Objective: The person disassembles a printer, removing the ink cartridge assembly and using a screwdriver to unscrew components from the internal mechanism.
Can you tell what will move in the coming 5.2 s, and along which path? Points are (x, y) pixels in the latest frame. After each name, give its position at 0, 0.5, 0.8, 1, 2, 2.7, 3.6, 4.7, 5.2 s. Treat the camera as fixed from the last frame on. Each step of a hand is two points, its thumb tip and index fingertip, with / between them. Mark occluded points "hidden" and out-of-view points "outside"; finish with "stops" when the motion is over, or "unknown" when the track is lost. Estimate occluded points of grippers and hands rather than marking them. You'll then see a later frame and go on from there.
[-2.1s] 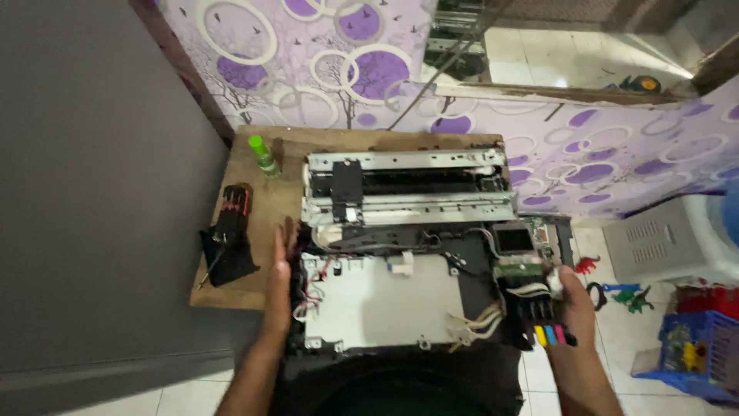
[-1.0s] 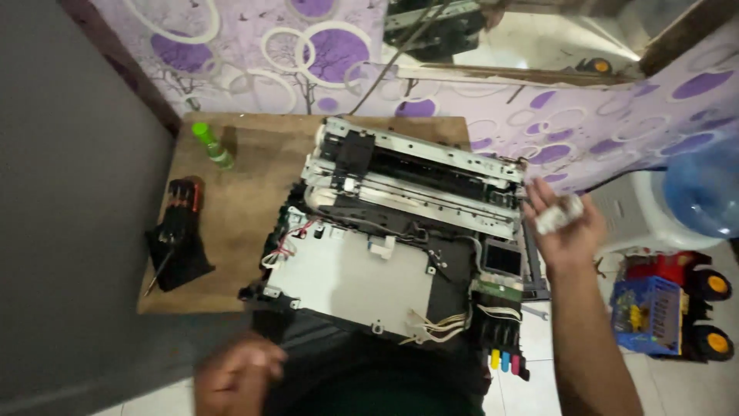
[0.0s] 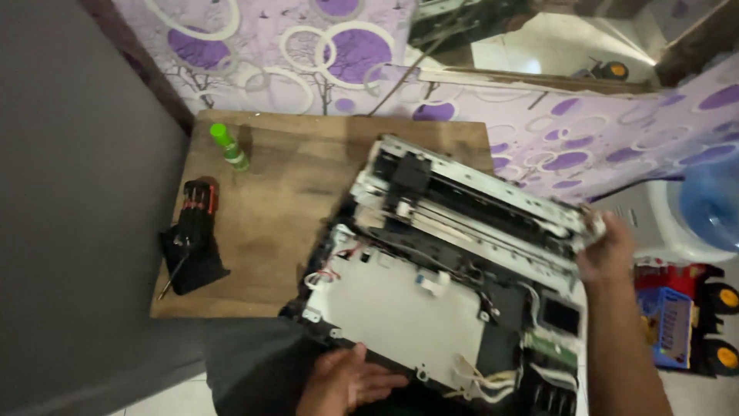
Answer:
open printer chassis: (445, 272) (452, 252) (435, 236) (424, 227) (406, 222) (406, 222) (385, 206) (378, 204) (377, 203)
crumpled white tissue: (592, 226) (611, 269) (598, 278) (585, 289) (556, 243) (313, 167) stops
black ink cartridge assembly with colored tabs: (547, 379) (513, 367) (464, 364) (434, 351) (350, 340) (358, 335) (307, 290) (305, 284) (302, 283)
left hand: (363, 342)/(381, 369) (340, 282)/(351, 301) (321, 242)/(337, 258) (307, 211)/(324, 223) (237, 229)/(254, 211) (358, 378)/(349, 345) (296, 314)/(265, 335) (285, 309)/(279, 313) (284, 307)/(281, 301)
right hand: (605, 215)/(592, 214) (587, 288)/(632, 251) (616, 258)/(607, 255) (603, 268)/(590, 268) (522, 249)/(524, 248) (619, 293)/(577, 269) (505, 359)/(501, 277) (451, 350)/(503, 284) (446, 340)/(501, 274)

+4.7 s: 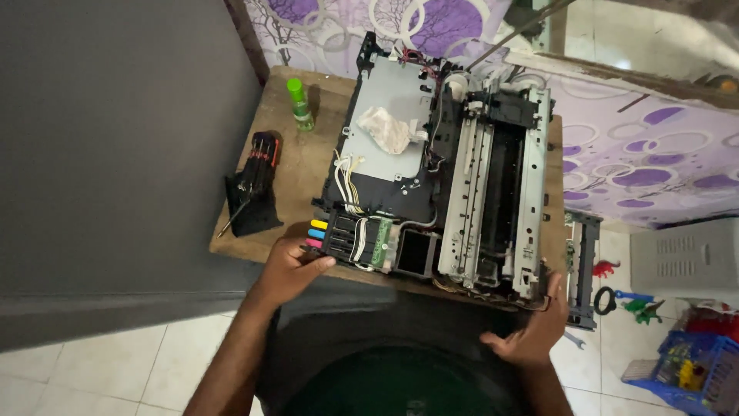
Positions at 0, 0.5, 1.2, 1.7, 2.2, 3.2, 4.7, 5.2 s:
left hand: (332, 261)/(326, 262) (333, 257)/(331, 252) (321, 251)/(328, 249) (326, 262)/(330, 240) (378, 269)/(307, 221) (328, 260)/(307, 224) (375, 203)/(333, 196) (376, 198)/(350, 203)
right hand: (484, 337)/(554, 284) (480, 327)/(553, 275) (481, 299)/(532, 265) (482, 299)/(551, 267) stops

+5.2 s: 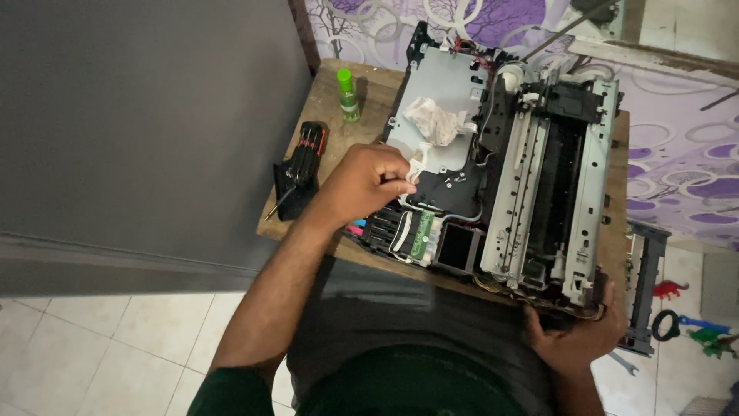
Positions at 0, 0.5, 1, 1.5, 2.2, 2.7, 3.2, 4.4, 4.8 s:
left hand: (421, 189)/(394, 192) (433, 190)/(399, 191) (425, 194)/(395, 193) (399, 202)/(395, 199) (403, 189)/(400, 196) (401, 197)/(406, 196) (409, 196)/(409, 196) (398, 199)/(396, 199) (398, 194)/(381, 197)

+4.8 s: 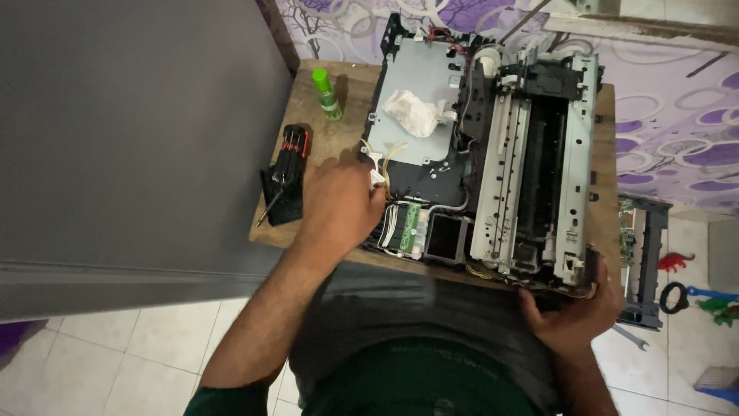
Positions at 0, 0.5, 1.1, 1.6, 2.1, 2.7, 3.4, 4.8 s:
black ink cartridge assembly with colored tabs: (393, 228) (393, 228) (393, 228) (393, 228) (393, 228) (393, 228) (383, 225) (376, 224)
left hand: (384, 188)/(368, 193) (392, 186)/(374, 189) (390, 179)/(355, 197) (384, 166)/(390, 174) (403, 168)/(406, 139) (383, 139)/(347, 110) (354, 206)/(355, 195) (346, 201)/(352, 195)
right hand: (524, 288)/(599, 257) (523, 289)/(600, 260) (523, 289)/(603, 261) (523, 290)/(601, 260) (525, 287)/(600, 255) (522, 290)/(598, 257) (523, 286)/(598, 258) (410, 262)/(405, 196)

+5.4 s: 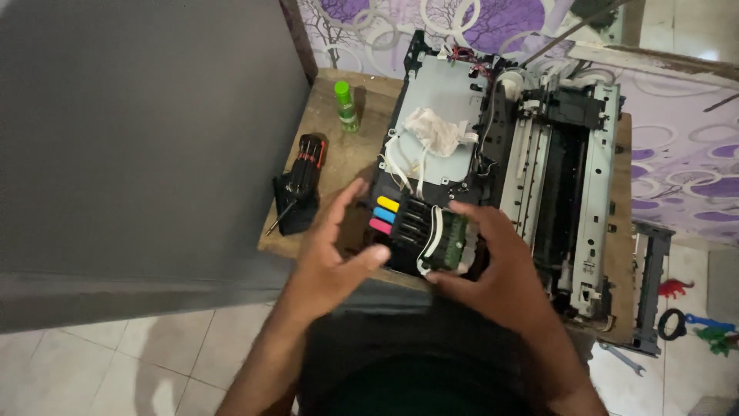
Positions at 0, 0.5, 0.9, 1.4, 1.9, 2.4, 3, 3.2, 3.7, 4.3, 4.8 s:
black ink cartridge assembly with colored tabs: (420, 231) (427, 233) (429, 231) (418, 225) (409, 230) (419, 245) (415, 252) (417, 253) (426, 248) (522, 258) (561, 264)
left hand: (389, 257)/(360, 182) (430, 274)/(409, 216) (424, 257)/(418, 202) (416, 243)/(410, 190) (426, 242)/(412, 214) (442, 269)/(401, 216) (440, 272)/(413, 234) (444, 274)/(408, 227) (450, 275)/(401, 212) (445, 254)/(456, 216) (485, 258)/(487, 253)
right hand: (429, 281)/(452, 202) (431, 281)/(454, 199) (433, 278)/(461, 198) (484, 280)/(500, 276) (449, 275)/(459, 249) (452, 284)/(458, 260) (445, 294)/(446, 278) (451, 291)/(449, 283) (459, 291)/(463, 288) (486, 304)/(566, 229) (560, 317)/(560, 208)

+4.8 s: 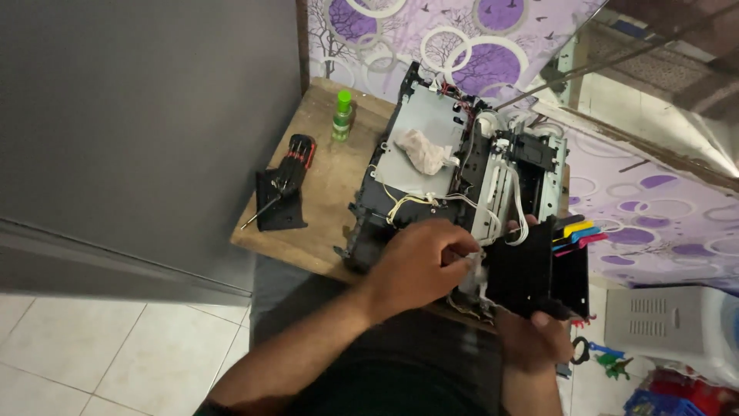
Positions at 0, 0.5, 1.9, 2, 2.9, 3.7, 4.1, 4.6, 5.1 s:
black ink cartridge assembly with colored tabs: (537, 272) (524, 292) (404, 210) (395, 210) (388, 211) (405, 228) (406, 223) (407, 220) (395, 203)
left hand: (478, 260)/(476, 258) (472, 262)/(469, 260) (401, 240)/(387, 208) (389, 238)/(382, 211) (366, 218)/(366, 186) (391, 241)/(392, 188) (436, 259)/(397, 200) (411, 253)/(396, 234) (383, 210)/(382, 198)
right hand: (540, 313)/(536, 226) (512, 329)/(546, 233) (464, 258)/(529, 182) (455, 259)/(505, 189) (440, 269)/(462, 211) (406, 278)/(452, 212) (412, 274)/(451, 207) (410, 273)/(457, 198) (438, 286)/(474, 222)

